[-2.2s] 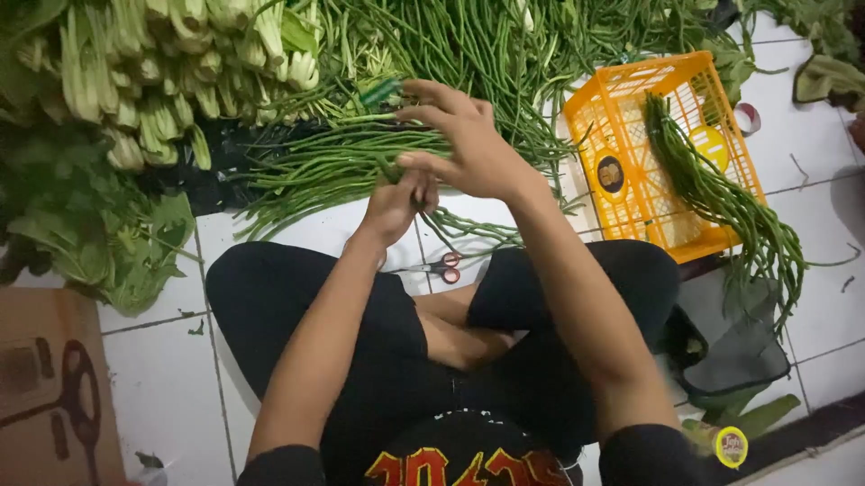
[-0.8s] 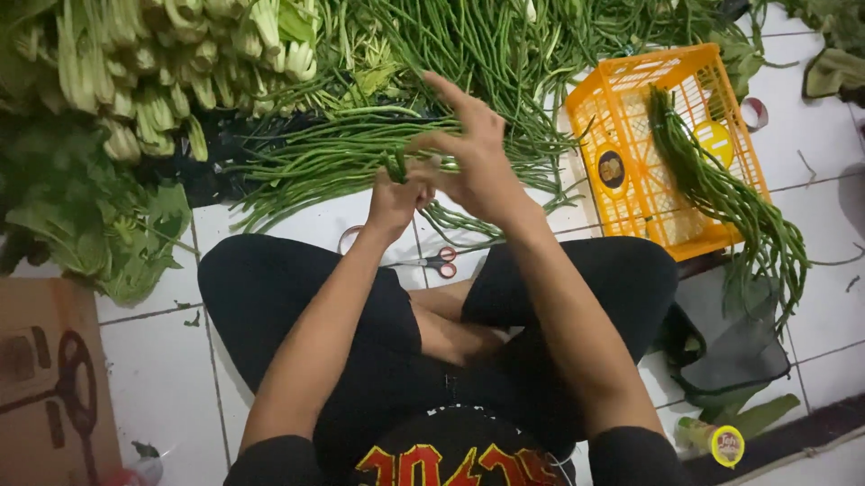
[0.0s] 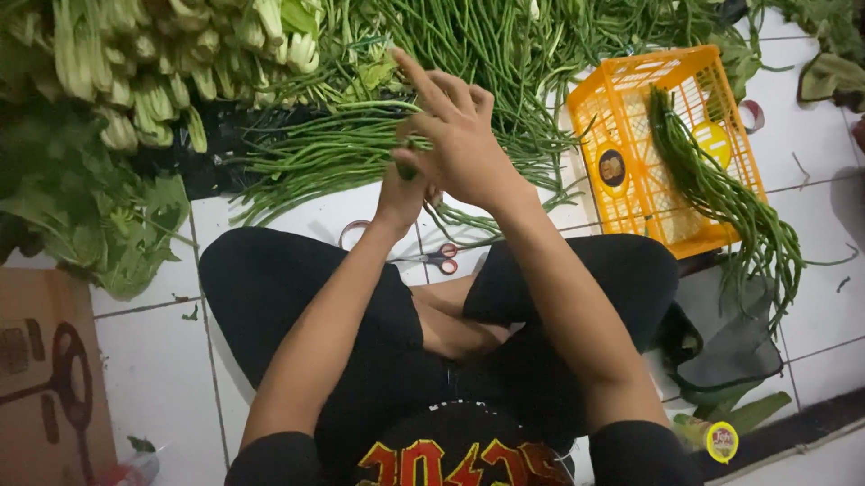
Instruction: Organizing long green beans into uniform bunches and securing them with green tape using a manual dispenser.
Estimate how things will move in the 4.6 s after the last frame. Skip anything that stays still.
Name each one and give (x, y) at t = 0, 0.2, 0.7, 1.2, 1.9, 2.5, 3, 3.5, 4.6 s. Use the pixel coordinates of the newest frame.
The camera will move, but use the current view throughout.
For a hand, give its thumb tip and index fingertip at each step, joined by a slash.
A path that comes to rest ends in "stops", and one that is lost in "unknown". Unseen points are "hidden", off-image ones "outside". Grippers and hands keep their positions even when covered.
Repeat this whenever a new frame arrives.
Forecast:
bunch of long green beans: (430, 203) (405, 194) (404, 183) (425, 202) (424, 207) (423, 198) (422, 202) (416, 198) (414, 196)
strip of green tape: (383, 53) (428, 108) (465, 132) hidden hidden (444, 151) (418, 169) (407, 166) (405, 170)
left hand: (435, 167)/(431, 180) (371, 136)/(397, 187) (394, 141)/(426, 149) (398, 150)/(407, 197) (421, 160)/(448, 164) (358, 130)/(379, 179) (348, 135)/(380, 172) (349, 134)/(380, 171) (343, 135)/(373, 168)
right hand: (395, 159)/(408, 146) (409, 218)/(413, 149) (487, 187)/(488, 181) (417, 220)/(428, 186) (424, 220)/(428, 213) (441, 181)/(459, 148) (423, 178)/(443, 144) (406, 180)/(426, 146) (399, 182)/(424, 148)

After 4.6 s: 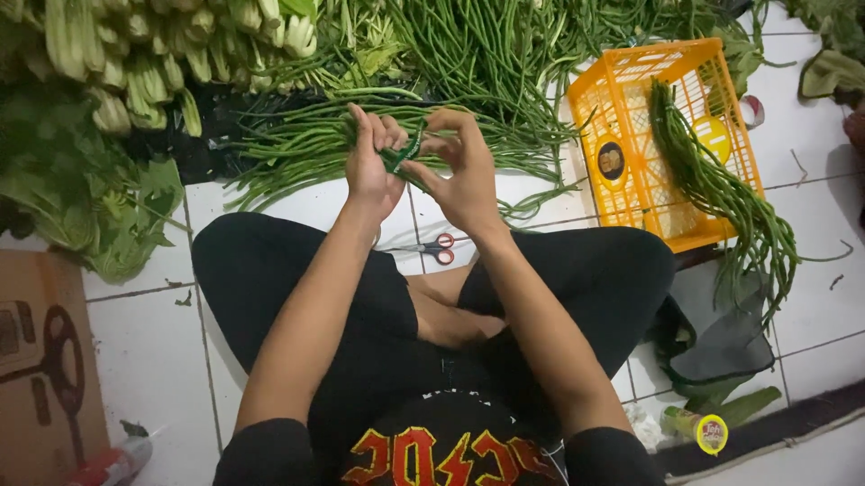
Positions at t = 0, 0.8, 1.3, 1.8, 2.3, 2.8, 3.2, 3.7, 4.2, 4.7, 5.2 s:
bunch of long green beans: (416, 177) (414, 171) (415, 171) (415, 172) (415, 172) (413, 174) (409, 173) (431, 183) (454, 190) stops
strip of green tape: (408, 149) (402, 147) (405, 149) (403, 149) (400, 155) (402, 162) (403, 167) (423, 169) (450, 165) (441, 158) (448, 156)
left hand: (344, 109)/(375, 145) (348, 112)/(375, 150) (354, 113)/(380, 153) (352, 110)/(387, 141) (359, 115)/(408, 144) (376, 114)/(416, 142) (370, 110)/(411, 143) (423, 159)/(428, 158) (434, 185)/(435, 165) (421, 168)/(421, 155) (436, 173)/(415, 123)
right hand: (402, 162)/(430, 126) (391, 167)/(417, 133) (394, 169)/(420, 129) (390, 171)/(420, 137) (388, 173)/(404, 137) (387, 179)/(392, 144) (390, 186)/(410, 182) (421, 183)/(435, 204) (446, 174)/(458, 195) (447, 165)/(455, 183) (449, 167)/(453, 191)

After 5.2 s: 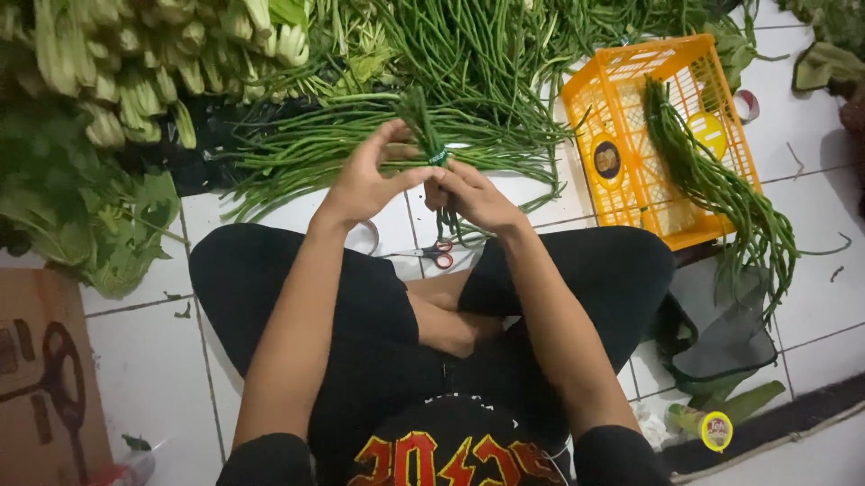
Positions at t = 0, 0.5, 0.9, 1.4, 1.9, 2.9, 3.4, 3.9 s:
bunch of long green beans: (443, 186) (434, 197) (441, 199) (439, 194) (432, 182) (449, 156) (406, 184) (479, 152)
strip of green tape: (438, 158) (424, 170) (435, 175) (435, 163) (426, 149) (443, 141) (409, 132) (377, 124)
left hand: (426, 175)/(405, 126) (425, 189)/(431, 168) (430, 185)/(425, 166) (421, 170)/(417, 161) (419, 156)/(409, 155) (419, 158)/(425, 140) (369, 128)/(387, 138) (361, 110)/(378, 112)
right hand: (439, 168)/(443, 192) (430, 195)/(446, 203) (435, 187)/(441, 198) (437, 171)/(442, 189) (422, 164)/(416, 178) (437, 148)/(438, 151) (409, 225)/(419, 223) (525, 190)/(533, 183)

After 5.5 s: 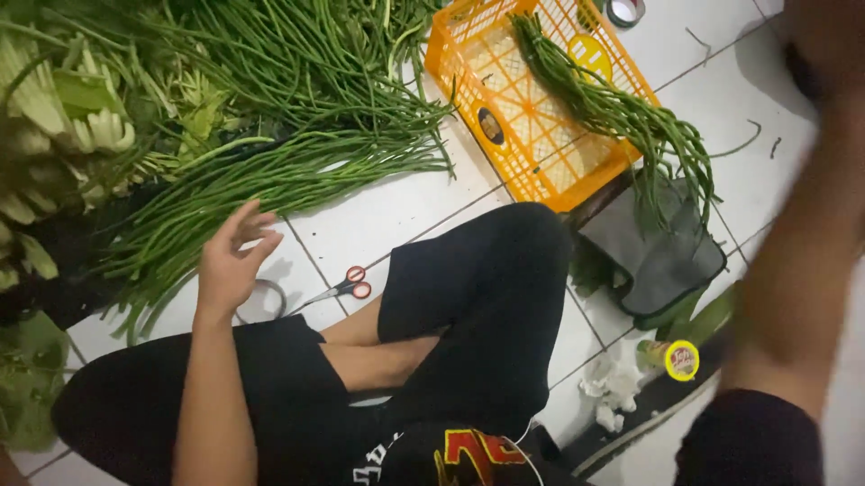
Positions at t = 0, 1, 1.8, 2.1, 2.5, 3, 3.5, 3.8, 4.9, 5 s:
left hand: (280, 238)/(257, 202) (299, 255)/(291, 233) (300, 273)/(287, 258) (289, 270)/(281, 252) (254, 243)/(250, 235) (224, 243)/(207, 241) (184, 227)/(177, 240) (180, 228)/(174, 238) (184, 227)/(184, 233) (179, 227)/(187, 228)

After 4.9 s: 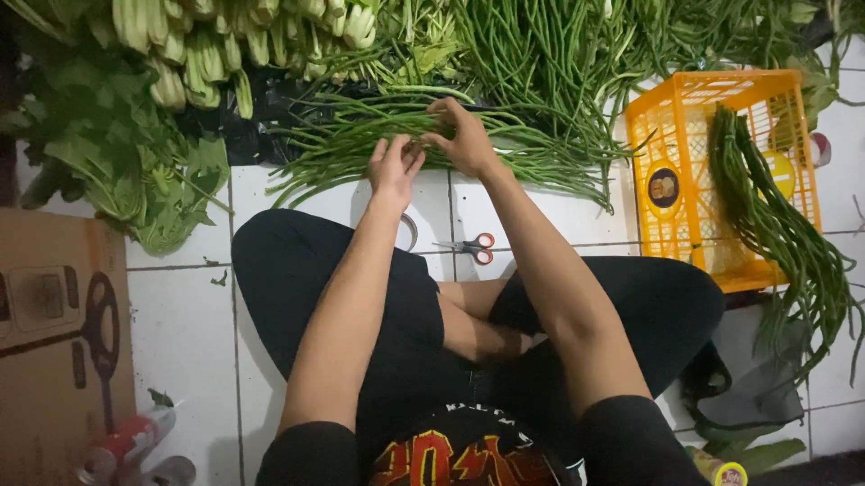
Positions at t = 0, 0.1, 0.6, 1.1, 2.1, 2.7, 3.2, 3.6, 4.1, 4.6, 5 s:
bunch of long green beans: hidden hidden hidden hidden hidden (397, 164) (424, 151) (444, 137) (698, 32) (491, 189) (479, 194)
left hand: (408, 135)/(388, 139) (403, 133)/(396, 136) (318, 104)/(301, 101) (393, 125)/(394, 124) (392, 119)/(384, 104) (366, 130)/(379, 157) (390, 100)/(394, 120) (391, 95)/(406, 122) (481, 163)/(471, 135) (439, 122)/(453, 142) (443, 134)/(442, 160)
right hand: (425, 134)/(429, 110) (426, 130)/(431, 108) (432, 126)/(437, 107) (435, 130)/(437, 113) (413, 144)/(417, 137) (429, 133)/(426, 128) (441, 141)/(442, 134) (465, 160)/(464, 131) (680, 16)/(677, 1) (507, 208)/(514, 204) (504, 204)/(505, 183)

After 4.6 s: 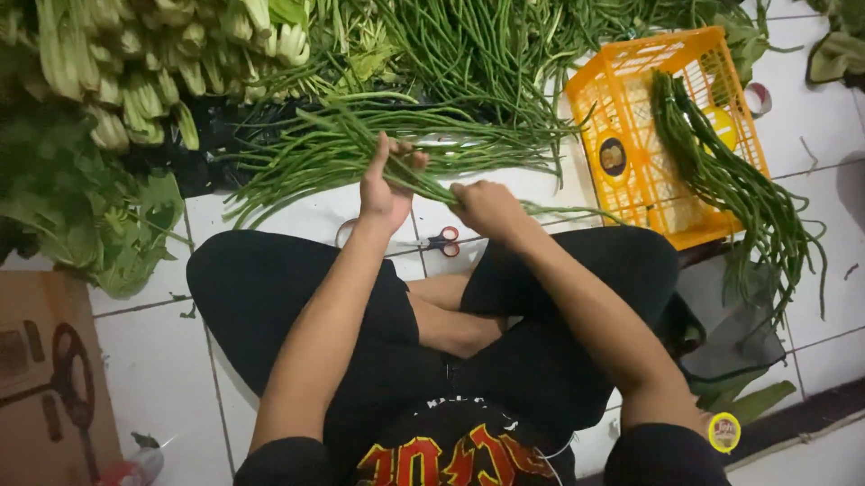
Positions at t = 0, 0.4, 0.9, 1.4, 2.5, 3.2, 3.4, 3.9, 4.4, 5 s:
bunch of long green beans: (438, 192) (435, 200) (449, 186) (430, 217) (434, 201) (424, 204) (424, 204) (425, 205) (423, 197) (430, 198)
left hand: (374, 135)/(391, 152) (388, 147)/(392, 172) (360, 127)/(374, 161) (422, 151)/(421, 164) (415, 153)/(410, 169) (384, 135)/(404, 152) (388, 134)/(404, 155) (419, 151)/(423, 167) (413, 129)/(423, 142) (441, 168)/(428, 151)
right hand: (459, 208)/(465, 203) (463, 206)/(461, 186) (499, 206)/(514, 202) (471, 208)/(466, 185) (438, 170)/(435, 161) (425, 185)/(418, 172) (427, 183)/(423, 164) (429, 175)/(428, 160) (425, 178)/(436, 164) (421, 180)/(428, 180)

